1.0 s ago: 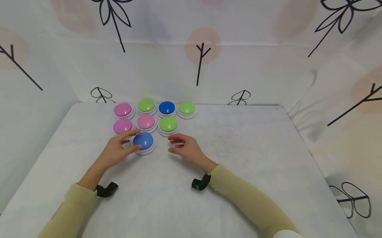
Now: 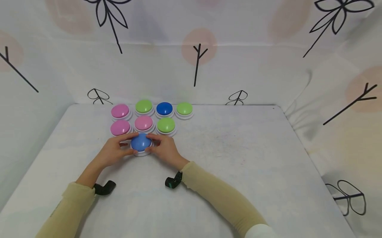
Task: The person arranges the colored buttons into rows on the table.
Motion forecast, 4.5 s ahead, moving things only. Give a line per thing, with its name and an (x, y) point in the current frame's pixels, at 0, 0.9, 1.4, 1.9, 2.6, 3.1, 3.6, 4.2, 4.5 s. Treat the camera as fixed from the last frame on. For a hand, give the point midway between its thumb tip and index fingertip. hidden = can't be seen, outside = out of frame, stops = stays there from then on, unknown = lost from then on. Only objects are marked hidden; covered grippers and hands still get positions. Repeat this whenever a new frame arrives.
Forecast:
light blue button: (141, 143) (146, 146) (155, 148) (163, 150) (167, 152) stops
left hand: (142, 144) (148, 146) (157, 148) (165, 150) (167, 152) (162, 141) (161, 132) (166, 124) (166, 125)
right hand: (150, 143) (155, 145) (166, 148) (175, 150) (179, 152) (181, 145) (180, 131) (178, 127) (177, 126)

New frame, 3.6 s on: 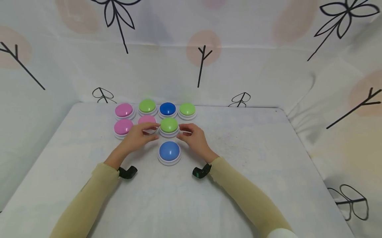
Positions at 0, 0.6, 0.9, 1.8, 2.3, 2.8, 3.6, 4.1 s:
green button: (169, 126) (169, 126) (169, 126) (170, 127) (175, 128) (182, 130) (190, 139) (193, 146)
left hand: (164, 131) (169, 124) (169, 125) (172, 127) (176, 128) (184, 129) (192, 137) (195, 143)
right hand: (183, 131) (181, 127) (180, 127) (180, 127) (185, 128) (193, 130) (200, 139) (203, 146)

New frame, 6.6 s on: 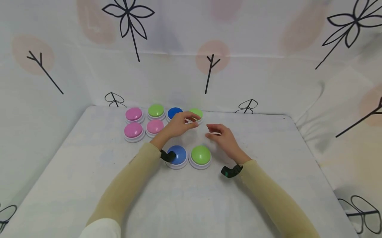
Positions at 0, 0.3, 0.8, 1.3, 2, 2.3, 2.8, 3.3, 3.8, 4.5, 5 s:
green button: (196, 115) (196, 115) (196, 115) (194, 116) (196, 116) (198, 116) (202, 117) (206, 120) (209, 126) (217, 138) (221, 147)
left hand: (204, 122) (200, 115) (198, 114) (198, 115) (199, 115) (201, 114) (206, 116) (210, 118) (214, 124) (222, 137) (225, 146)
right hand: (212, 130) (210, 122) (207, 117) (205, 117) (206, 117) (209, 116) (213, 118) (218, 121) (221, 127) (230, 139) (233, 147)

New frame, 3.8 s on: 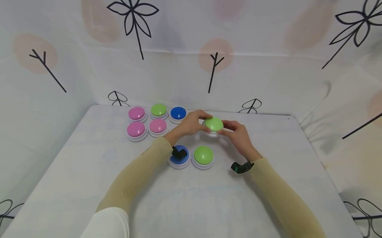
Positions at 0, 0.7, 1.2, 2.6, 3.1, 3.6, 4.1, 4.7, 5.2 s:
green button: (213, 126) (221, 138) (225, 148) (228, 159) stops
left hand: (218, 124) (225, 137) (228, 146) (232, 154) (227, 142) (202, 122) (180, 110) (178, 110) (181, 113)
right hand: (225, 127) (233, 139) (237, 148) (242, 161) (239, 144) (220, 129) (201, 117) (191, 112) (189, 115)

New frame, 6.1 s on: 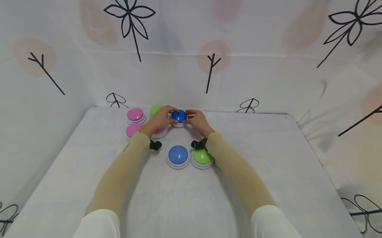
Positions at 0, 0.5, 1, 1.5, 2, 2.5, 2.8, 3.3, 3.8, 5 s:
dark blue button: (179, 118) (178, 118) (179, 117) (186, 114) (196, 117) (210, 126) (218, 132) (235, 140) (246, 145) (249, 158)
left hand: (183, 116) (182, 118) (183, 117) (190, 115) (201, 117) (214, 127) (223, 133) (239, 140) (251, 146) (251, 155)
right hand: (189, 116) (188, 119) (189, 116) (196, 114) (208, 116) (222, 125) (231, 132) (248, 139) (259, 145) (260, 155)

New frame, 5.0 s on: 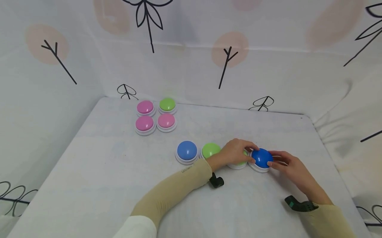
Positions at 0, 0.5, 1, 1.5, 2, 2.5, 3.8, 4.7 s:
left hand: (264, 156) (265, 154) (259, 147) (233, 138) (200, 129) (172, 123) stops
right hand: (274, 157) (277, 152) (275, 144) (253, 137) (221, 133) (192, 124) (177, 121) (179, 124)

